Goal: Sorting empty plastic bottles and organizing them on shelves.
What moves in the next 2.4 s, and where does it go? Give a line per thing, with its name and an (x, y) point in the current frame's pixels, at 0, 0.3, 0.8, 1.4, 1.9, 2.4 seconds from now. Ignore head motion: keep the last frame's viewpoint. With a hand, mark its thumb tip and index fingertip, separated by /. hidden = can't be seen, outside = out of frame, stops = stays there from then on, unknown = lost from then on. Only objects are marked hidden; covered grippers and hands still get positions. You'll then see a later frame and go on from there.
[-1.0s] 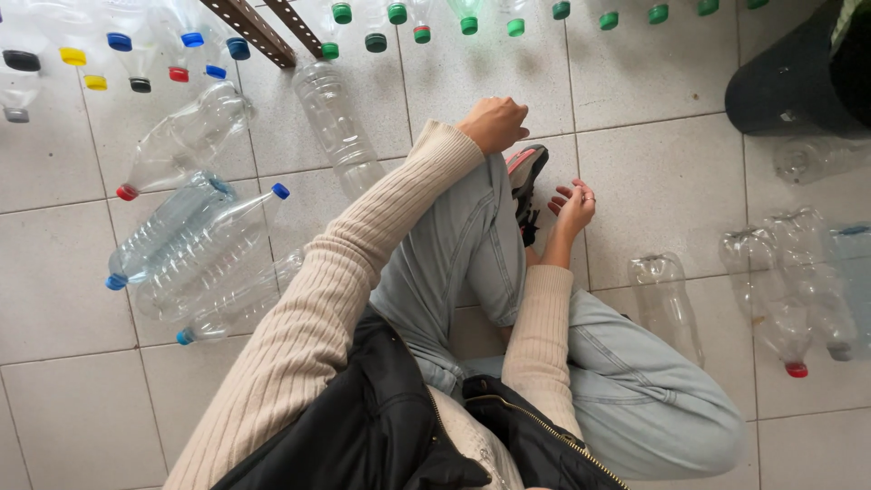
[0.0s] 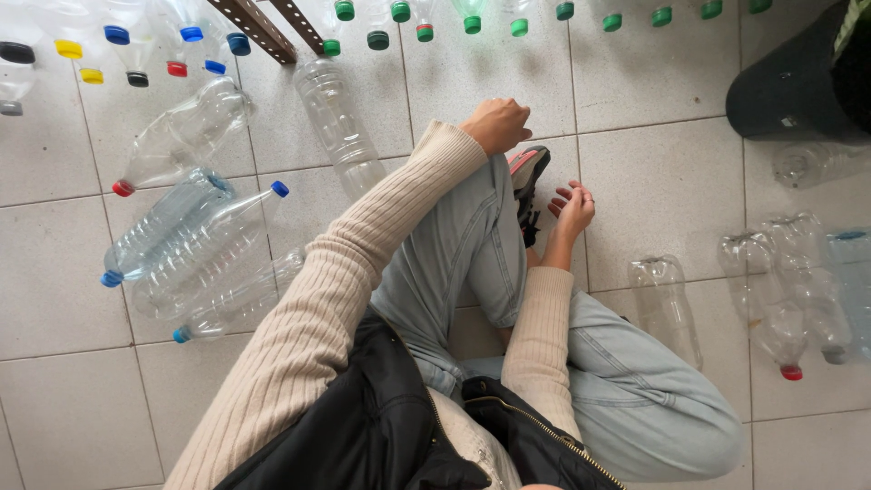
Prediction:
left hand: (530, 136)/(514, 127) (529, 136)/(513, 127) (531, 135)/(514, 125) (530, 125)/(516, 114) (522, 123)/(507, 116) (512, 129)/(497, 120)
right hand: (579, 189)/(570, 181) (578, 188)/(569, 181) (576, 185)/(568, 178) (566, 175)/(558, 171) stops

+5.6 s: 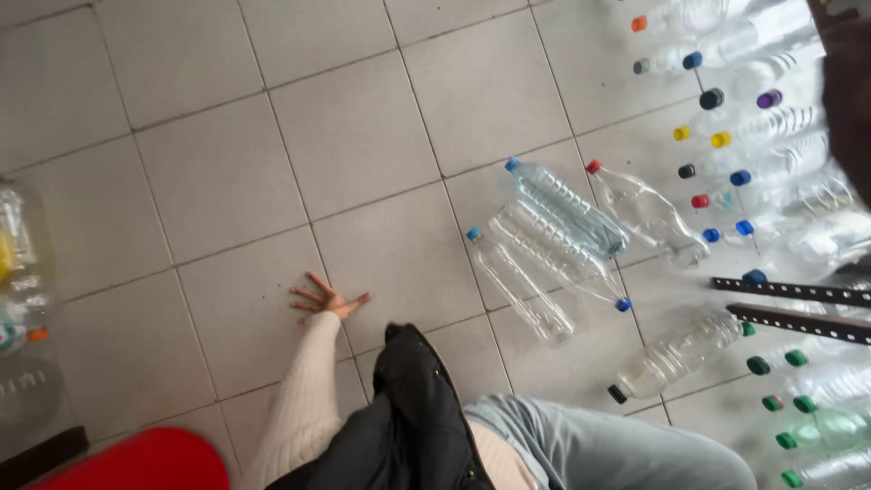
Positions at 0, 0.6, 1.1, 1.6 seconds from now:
left hand: (371, 294)/(302, 269) (359, 301)/(287, 297) (323, 286)/(249, 291) (403, 408)/(361, 410)
right hand: (772, 71)/(775, 47) (841, 453)/(804, 411) unknown

